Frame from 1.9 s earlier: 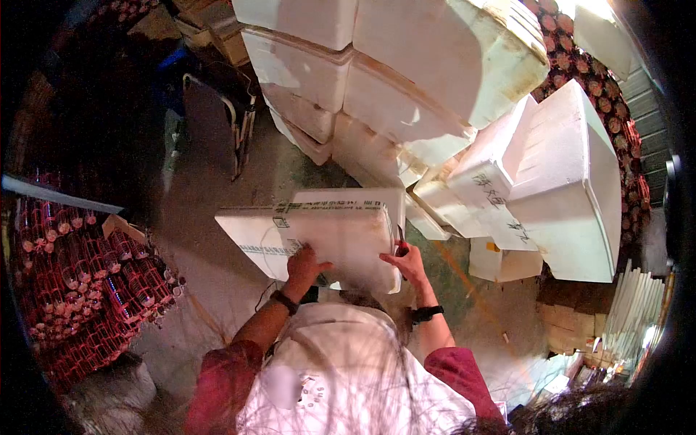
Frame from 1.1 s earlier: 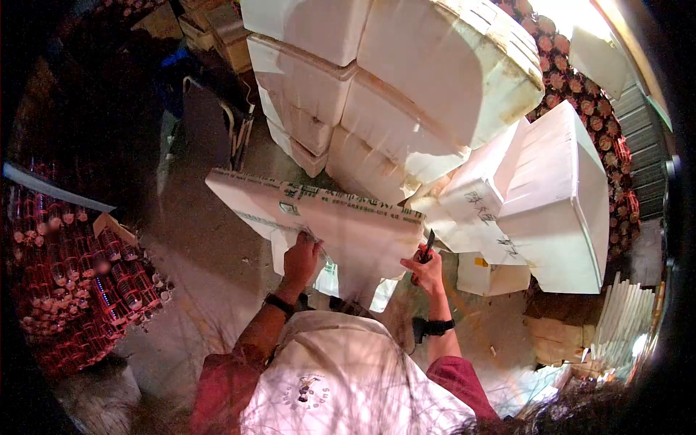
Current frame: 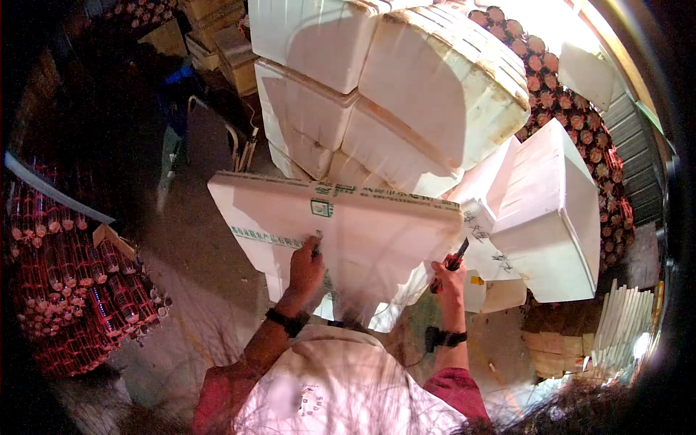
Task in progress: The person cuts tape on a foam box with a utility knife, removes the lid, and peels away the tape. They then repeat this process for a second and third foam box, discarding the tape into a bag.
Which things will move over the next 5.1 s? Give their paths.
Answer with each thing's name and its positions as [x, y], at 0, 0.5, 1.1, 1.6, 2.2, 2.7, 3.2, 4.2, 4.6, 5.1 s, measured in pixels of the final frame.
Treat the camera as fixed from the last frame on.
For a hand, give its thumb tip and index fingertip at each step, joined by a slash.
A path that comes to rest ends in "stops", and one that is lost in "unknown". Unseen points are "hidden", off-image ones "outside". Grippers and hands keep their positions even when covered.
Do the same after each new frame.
white foam lid: [339, 235] [350, 236] [366, 238] [368, 237] [374, 227] [361, 239] [364, 238] [364, 233] [365, 246] [355, 237]
red and black utility knife: [455, 261] [463, 265] [391, 263] [384, 261] [403, 272] [411, 228] [442, 218] [454, 220] [441, 232] [430, 232]
green-printed packing tape: [313, 241] [333, 248] [356, 251] [358, 252] [349, 242] [338, 261] [305, 261] [312, 262] [290, 246] [297, 250]
left hand: [319, 255]/[317, 241] [335, 262]/[334, 248] [361, 266]/[361, 259] [363, 266]/[361, 262] [352, 271]/[348, 269] [353, 285]/[358, 278] [281, 287]/[280, 291] [325, 313]/[330, 301] [304, 287]/[288, 286] [299, 306]/[298, 295]
right hand: [433, 262]/[440, 260] [447, 264]/[453, 264] [384, 270]/[392, 274] [379, 266]/[383, 260] [395, 277]/[401, 281] [392, 236]/[421, 195] [432, 232]/[446, 207] [441, 234]/[457, 208] [430, 243]/[439, 221] [416, 241]/[431, 222]

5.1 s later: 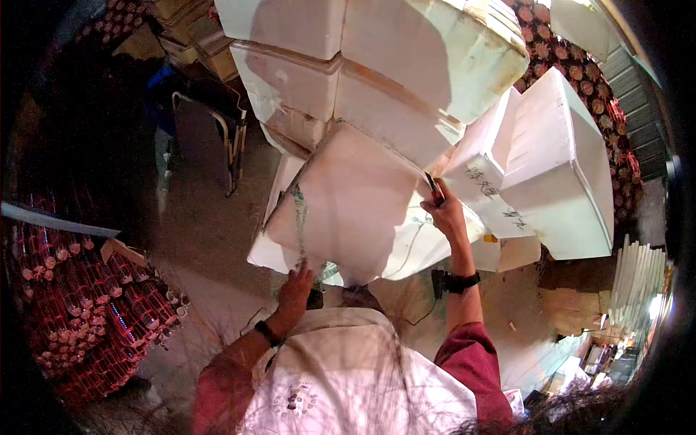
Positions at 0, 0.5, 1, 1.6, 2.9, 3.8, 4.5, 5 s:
white foam lid: [357, 207] [349, 212] [352, 206] [322, 206] [285, 221] [286, 252] [288, 295] [286, 293]
red and black utility knife: [436, 192] [424, 197] [434, 201] [308, 277] [294, 293] [326, 246] [326, 276] [309, 307]
green-printed packing tape: [299, 228] [289, 230] [294, 226] [274, 234] [254, 256] [271, 305] [200, 314] [252, 319]
left hand: [309, 286]/[306, 275] [296, 280]/[297, 272] [313, 284]/[308, 281] [298, 270]/[301, 270] [288, 270]/[283, 273] [268, 299]/[270, 303] [161, 301]/[168, 305] [193, 304]/[195, 307]
right hand: [423, 204]/[436, 182] [412, 208]/[421, 194] [424, 204]/[432, 193] [300, 287]/[307, 290] [294, 307]/[303, 310] [309, 256]/[310, 245] [318, 296]/[315, 274] [305, 325]/[302, 301]

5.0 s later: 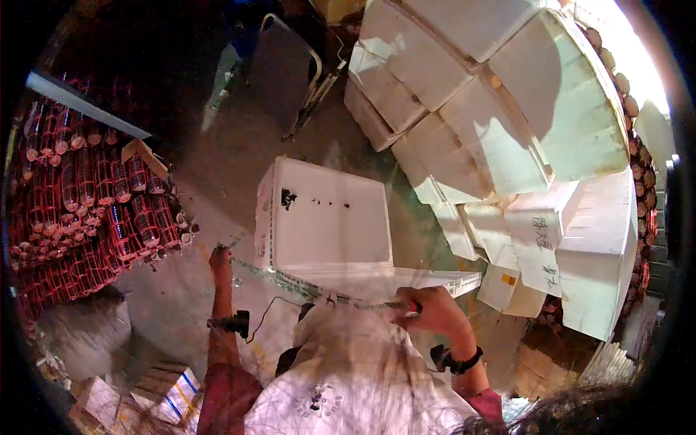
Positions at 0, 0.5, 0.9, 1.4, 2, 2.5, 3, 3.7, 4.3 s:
white foam lid: [386, 283] [382, 279] [382, 282] [374, 285] [368, 290] [364, 286] [365, 278] [387, 282] [439, 277]
red and black utility knife: [408, 306] [387, 308] [396, 300] [391, 298] [396, 301] [412, 293] [423, 291] [459, 304] [493, 302]
green-printed packing tape: [288, 283] [306, 303] [296, 288] [293, 284] [303, 286] [316, 273] [318, 260] [357, 266] [403, 279]
left hand: [225, 247]/[224, 250] [287, 303]/[294, 285] [273, 265]/[275, 273] [264, 259]/[272, 263] [294, 300]/[292, 291] [310, 278]/[306, 276] [311, 260]/[304, 265] [356, 265]/[358, 260] [398, 272]/[391, 273]
right hand: [397, 323]/[401, 297] [389, 323]/[393, 300] [389, 319]/[397, 299] [383, 316]/[392, 297] [388, 319]/[400, 301] [398, 314]/[404, 284] [406, 310]/[412, 280] [440, 321]/[449, 293] [476, 309]/[485, 280]

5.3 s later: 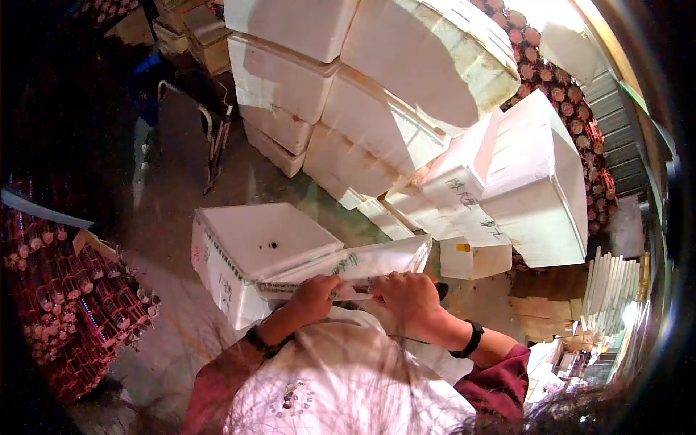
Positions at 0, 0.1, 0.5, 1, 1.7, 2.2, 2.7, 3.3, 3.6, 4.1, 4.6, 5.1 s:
white foam lid: [353, 268] [354, 265] [352, 260] [348, 247] [347, 263] [357, 276] [372, 271] [358, 243] [345, 242] [371, 235] [465, 241] [463, 264]
red and black utility knife: [373, 288] [373, 286] [369, 278] [423, 234] [416, 265] [442, 266] [476, 272] [467, 247] [447, 254] [501, 275] [564, 332] [543, 333]
green-printed packing tape: [339, 293] [340, 290] [334, 286] [272, 293] [274, 265] [238, 280] [222, 284] [223, 288] [256, 264] [264, 270] [269, 295] [373, 421]
open foam box with dark debris: [261, 252] [261, 252] [261, 252] [261, 252] [261, 252] [275, 240] [253, 246] [262, 255] [284, 258] stops
left hand: [330, 295]/[335, 289] [330, 294]/[335, 288] [340, 283]/[335, 286] [330, 289]/[329, 287] [261, 255]/[261, 265] [217, 287]/[206, 278] [193, 285]/[196, 289] [193, 290]/[203, 292] [260, 263]/[248, 250] [257, 276]/[253, 277] [277, 302]/[269, 311] outside/[360, 433]
right hand: [380, 296]/[392, 290] [380, 295]/[392, 289] [378, 285]/[388, 281] [414, 239]/[430, 240] [401, 284]/[409, 257] [422, 287]/[431, 264] [453, 286]/[462, 265] [444, 258]/[453, 237] [421, 266]/[434, 246] [479, 277]/[493, 260] [561, 328]/[560, 323] [540, 331]/[542, 325]

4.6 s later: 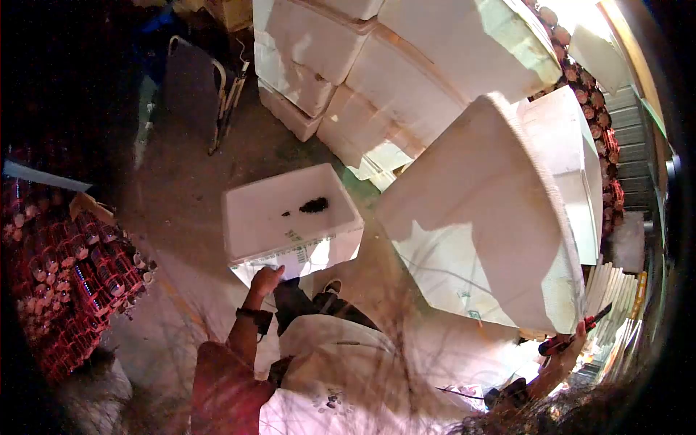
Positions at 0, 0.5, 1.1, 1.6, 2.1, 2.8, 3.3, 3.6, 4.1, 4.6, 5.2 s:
white foam lid: [495, 223] [490, 246] [501, 288] [477, 333] [479, 362] [493, 386] [501, 387] [516, 375] [524, 370] [519, 383] [516, 383]
red and black utility knife: [582, 328] [557, 328] [542, 357] [496, 411] [487, 395] [479, 420] [486, 417] [504, 408] [509, 401] [503, 405] [502, 411]
green-printed packing tape: [277, 264] [397, 414] [370, 312] [380, 325] [394, 360] [429, 351] [473, 332] [505, 373] [504, 399] [503, 398] [489, 389]
left hand: [286, 273]/[276, 281] outside/[382, 427] [375, 328]/[367, 325] [384, 329]/[375, 332] [395, 343]/[396, 348] [440, 346]/[435, 335] [490, 316]/[485, 315] [508, 376]/[505, 374] [506, 402]/[507, 395] [500, 403]/[499, 403] [500, 376]/[495, 382]
right hand: [580, 324]/[578, 320] [555, 326]/[556, 320] [534, 356]/[540, 345] [491, 407]/[500, 402] [480, 393]/[485, 390] [478, 416]/[480, 417] [487, 412]/[485, 414] [507, 400]/[503, 402] [514, 396]/[508, 394] [507, 403]/[504, 398] [505, 407]/[501, 404]

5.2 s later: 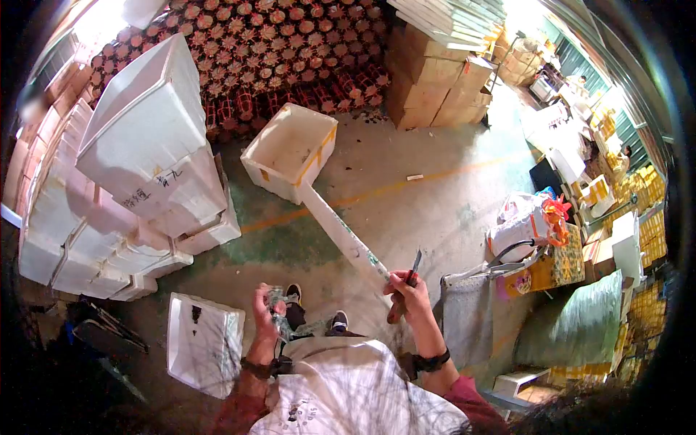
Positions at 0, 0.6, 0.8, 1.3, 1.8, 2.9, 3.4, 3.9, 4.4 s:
white foam lid: [346, 239] [325, 260] [359, 288] [435, 396] [480, 415] [265, 364] [220, 364] [228, 358] [228, 361]
red and black utility knife: [410, 281] [401, 293] [418, 333] outside outside [314, 428] [274, 414] [244, 392] [245, 387]
green-printed packing tape: [281, 310] [253, 354] [270, 365] [317, 388] [393, 400] [265, 416] [244, 408] [241, 395] [231, 395]
left hand: [263, 285]/[268, 298] [243, 342]/[248, 340] [265, 345]/[272, 346] [335, 376]/[330, 378] [406, 379]/[402, 393] [263, 397]/[274, 399] [238, 389]/[249, 390] [234, 380]/[249, 383] [224, 390]/[237, 379]
right hand: [395, 275]/[390, 276] [387, 291]/[385, 290] [411, 318]/[406, 318] [439, 430]/[435, 428] outside [299, 431]/[299, 425] [263, 417]/[265, 414] [242, 395]/[246, 387] [252, 389]/[249, 386]

